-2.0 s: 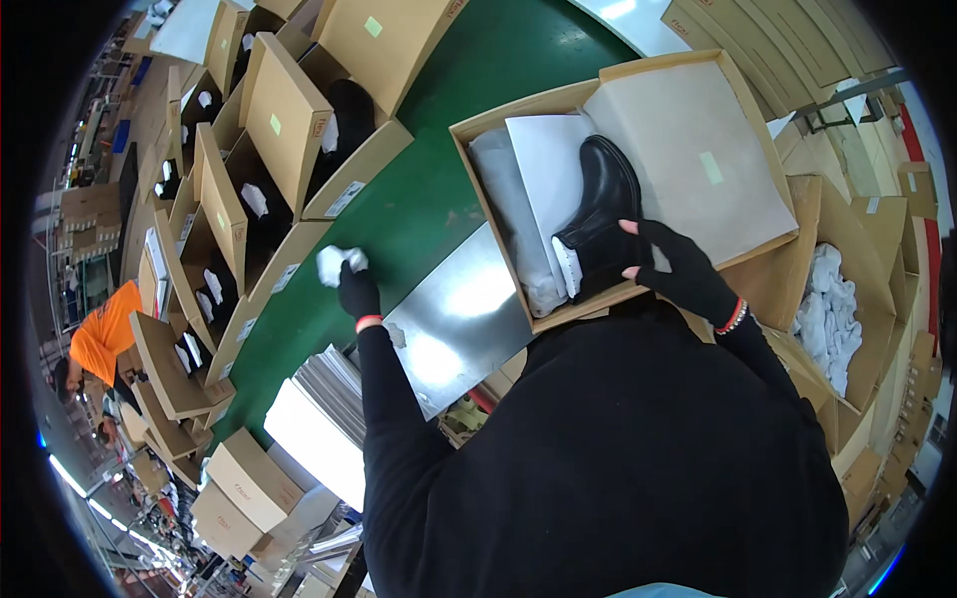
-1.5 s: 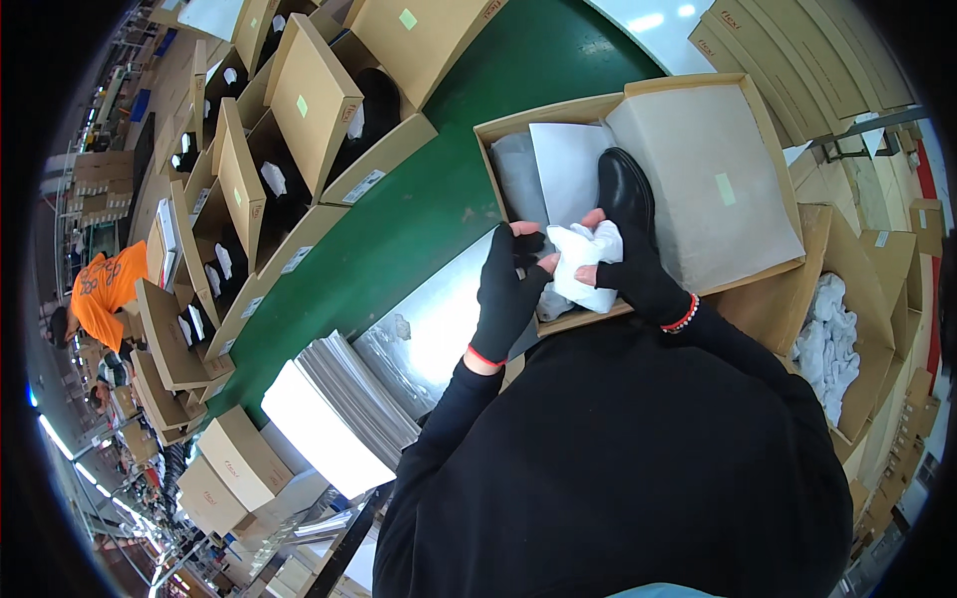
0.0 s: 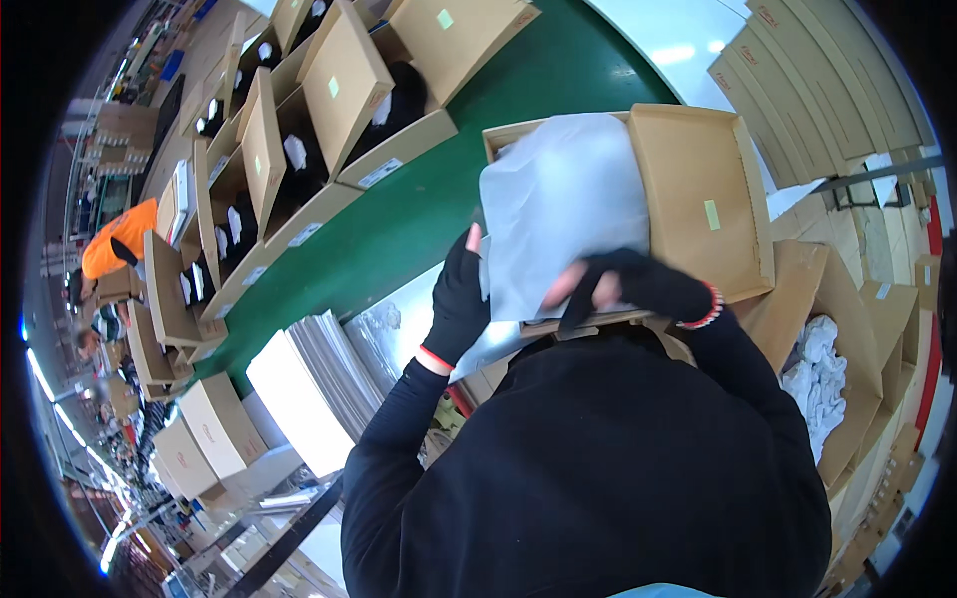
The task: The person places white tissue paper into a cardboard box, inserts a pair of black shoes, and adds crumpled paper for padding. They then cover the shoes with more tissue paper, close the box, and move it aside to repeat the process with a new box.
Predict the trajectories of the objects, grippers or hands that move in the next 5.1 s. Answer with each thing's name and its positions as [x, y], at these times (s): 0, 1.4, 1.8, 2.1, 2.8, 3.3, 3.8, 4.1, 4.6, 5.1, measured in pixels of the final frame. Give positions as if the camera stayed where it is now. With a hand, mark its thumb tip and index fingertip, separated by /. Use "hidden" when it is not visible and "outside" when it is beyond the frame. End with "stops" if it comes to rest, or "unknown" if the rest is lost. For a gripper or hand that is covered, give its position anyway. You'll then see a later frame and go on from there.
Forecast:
brown cardboard shoe box: [628, 214] [716, 163] [731, 138] [731, 128] [790, 115] [781, 99] stops
white tissue paper sheet: [565, 212] [648, 176] hidden hidden hidden hidden hidden hidden hidden hidden
brown cardboard shoe box: [419, 90] [419, 90] [419, 90] [419, 90] [419, 90] [455, 76] [515, 113] stops
black ankle boot: hidden hidden hidden hidden hidden [398, 138] [444, 156] [452, 143] [353, 220] [352, 373]
black ankle boot: [401, 99] [401, 99] [401, 99] [401, 99] [401, 99] [434, 109] [494, 147] [497, 144] [401, 248] [381, 349]
left hand: [486, 283]/[480, 227] [593, 255]/[577, 216] [642, 251]/[618, 209] [511, 287]/[485, 261] [457, 207]/[424, 184] [450, 169]/[445, 168] [477, 193]/[433, 174] [504, 165]/[467, 143] [361, 304]/[340, 274] [366, 392]/[359, 388]
right hand: [597, 293]/[561, 302] [834, 138]/[839, 107] [706, 190]/[726, 146] [702, 174]/[718, 138] [787, 142]/[800, 122] [616, 136]/[602, 105] [558, 271]/[540, 242] [564, 280]/[555, 254] [605, 281]/[597, 258] [538, 183]/[523, 173]

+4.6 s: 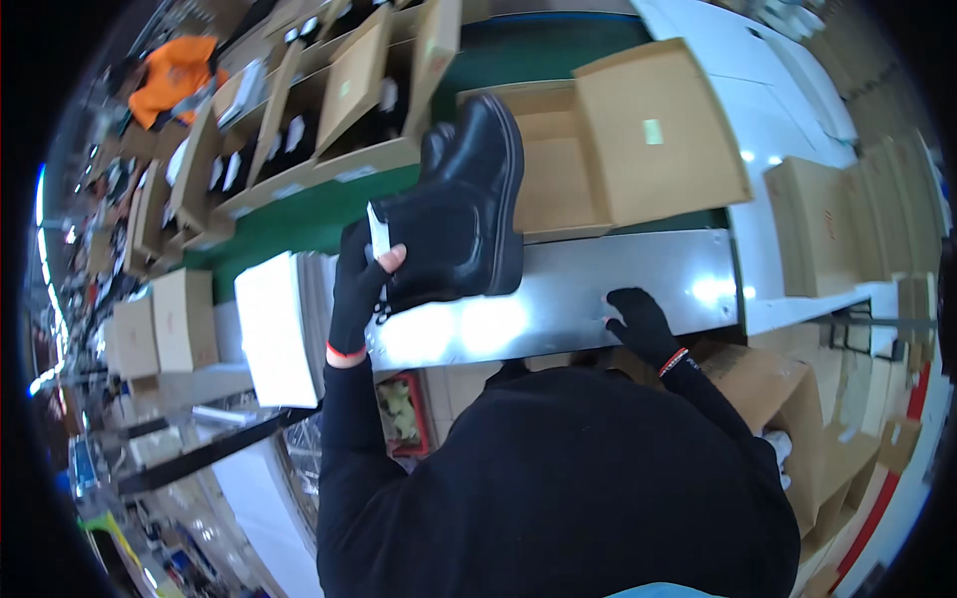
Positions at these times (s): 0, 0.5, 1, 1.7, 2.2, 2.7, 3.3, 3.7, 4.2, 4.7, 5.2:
brown cardboard shoe box: [586, 152] [592, 151] [584, 166] [583, 176] [617, 243] [643, 264] stops
black ankle boot: [434, 172] [353, 316] [338, 329] stops
black ankle boot: [456, 217] [408, 301] stops
white tissue paper sheet: hidden hidden hidden hidden [292, 547] [349, 411] [561, 190] [597, 219] [653, 218] [602, 249] [610, 257]
left hand: [398, 251]/[387, 218] [354, 342]/[348, 336] [248, 469]/[266, 468] [239, 477]/[240, 470] [242, 496]/[247, 489] [535, 338]/[552, 327] [411, 235]/[384, 216] [395, 234]/[372, 201] [497, 312]/[476, 261] [470, 314]/[471, 299] [510, 253]/[487, 221]
right hand: [608, 323]/[609, 300] [580, 217]/[570, 203] [591, 210]/[579, 195] [591, 232]/[576, 212] [597, 350]/[581, 328] [534, 276]/[515, 265] [799, 216]/[790, 201] [869, 241]/[871, 226] [848, 259]/[859, 212] [849, 281]/[855, 269] [725, 298]/[739, 246]

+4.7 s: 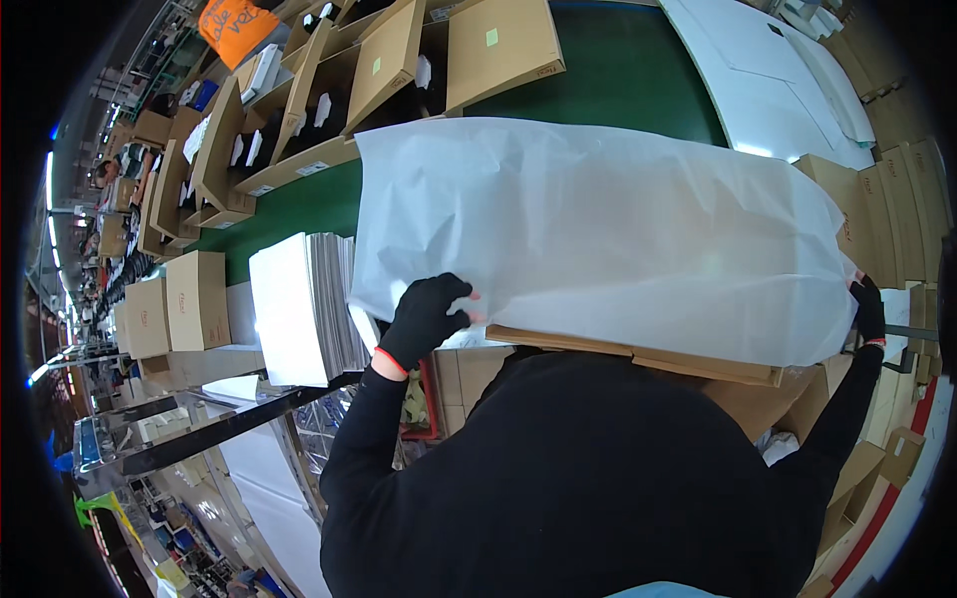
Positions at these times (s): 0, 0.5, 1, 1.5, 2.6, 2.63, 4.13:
black ankle boot: [340, 318] [340, 318] [340, 318] [340, 318] [371, 298] [365, 297] [586, 235]
white tissue paper sheet: [606, 239] [614, 247] [627, 265] [651, 246] [633, 252] [633, 252] [672, 268]
left hand: [471, 304]/[472, 288] [512, 243]/[489, 210] [536, 262]/[520, 226] [543, 280]/[525, 247] [382, 336]/[355, 332] [364, 331]/[345, 332] [521, 287]/[505, 270]
right hand: [854, 280]/[861, 269] [728, 292]/[743, 240] [569, 170]/[575, 150] [601, 270]/[593, 199] [591, 302]/[592, 239] [589, 299]/[591, 236] [601, 238]/[587, 248]

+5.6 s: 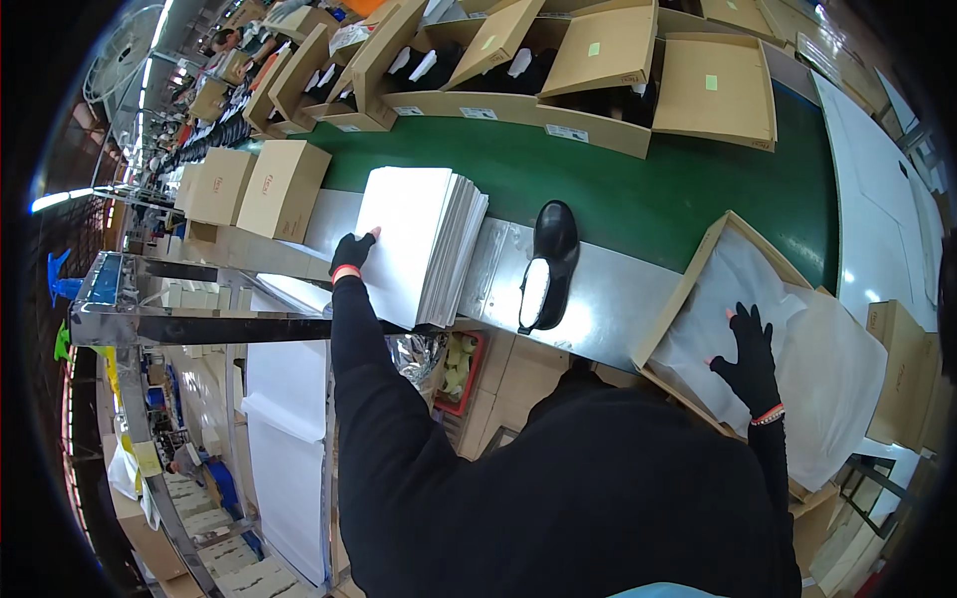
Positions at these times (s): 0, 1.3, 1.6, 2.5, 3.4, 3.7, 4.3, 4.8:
brown cardboard shoe box: [755, 347] [755, 347] [755, 347] [755, 347] [779, 358] [755, 340] [768, 340] [912, 374]
black ankle boot: [549, 266] [549, 266] [554, 266] [735, 381] hidden hidden hidden hidden
white tissue paper sheet: [763, 351] [792, 388] [792, 388] [771, 335] [747, 337] hidden hidden hidden
white divider card: [401, 242] [734, 342] [734, 342] [734, 342] hidden hidden hidden hidden
left hand: [379, 229]/[350, 228] [708, 313]/[717, 256] [550, 284]/[546, 231] [759, 323]/[756, 293] [693, 233]/[690, 252] [741, 235]/[726, 217] [744, 245]/[732, 246] [882, 317]/[887, 272]
right hand: [716, 364]/[736, 310] [827, 443]/[850, 451] [818, 421]/[835, 431] [756, 370]/[774, 346] [867, 411]/[850, 394] [732, 398]/[780, 386] [748, 422]/[739, 399] [885, 489]/[886, 457]

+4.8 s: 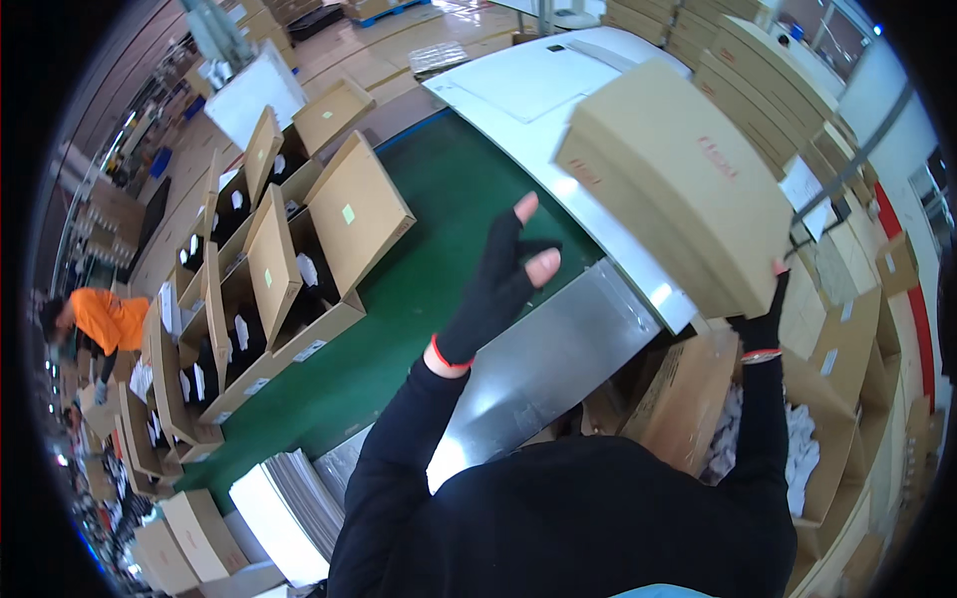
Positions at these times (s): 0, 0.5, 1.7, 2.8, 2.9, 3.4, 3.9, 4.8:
brown cardboard shoe box: [680, 182] [750, 170] [644, 189] stops
brown cardboard shoe box: [326, 277] [326, 277] [477, 365] [400, 481] [383, 512] stops
black ankle boot: hidden hidden [410, 355] [326, 490] stops
black ankle boot: hidden [333, 263] [454, 370] [356, 485] [370, 472] stops
left hand: [543, 256]/[524, 206] [386, 339]/[364, 324] [449, 382]/[412, 354] [357, 509]/[332, 499] [349, 520]/[332, 513] outside outside outside
right hand: [775, 263]/[745, 246] [774, 218]/[792, 233] [501, 445]/[487, 433] [513, 455]/[501, 438] [501, 454]/[487, 438] [457, 457]/[437, 447] [430, 471]/[415, 463] [343, 580]/[342, 578]

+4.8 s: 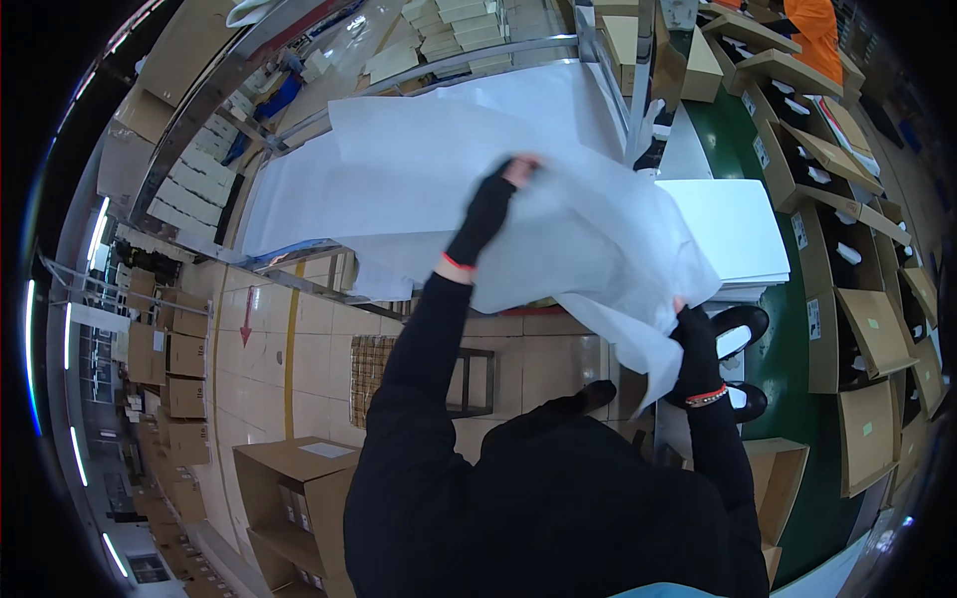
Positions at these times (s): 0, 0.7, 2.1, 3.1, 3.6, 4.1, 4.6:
black ankle boot: [736, 330] [736, 330] [736, 330] [736, 330] [736, 330] [785, 355] [740, 551]
white tissue paper sheet: [531, 217] [752, 479] [711, 565] [697, 577] [691, 559] [710, 564] [710, 564]
left hand: [522, 189]/[529, 182] [773, 395]/[806, 374] [726, 467]/[746, 453] [699, 493]/[739, 497] [667, 348]/[706, 314] [811, 298]/[803, 297] [780, 499]/[772, 489]
right hand: [671, 313]/[665, 301] outside outside [691, 533]/[734, 530] [697, 529]/[731, 527] [719, 541]/[739, 536] [731, 576]/[726, 553]

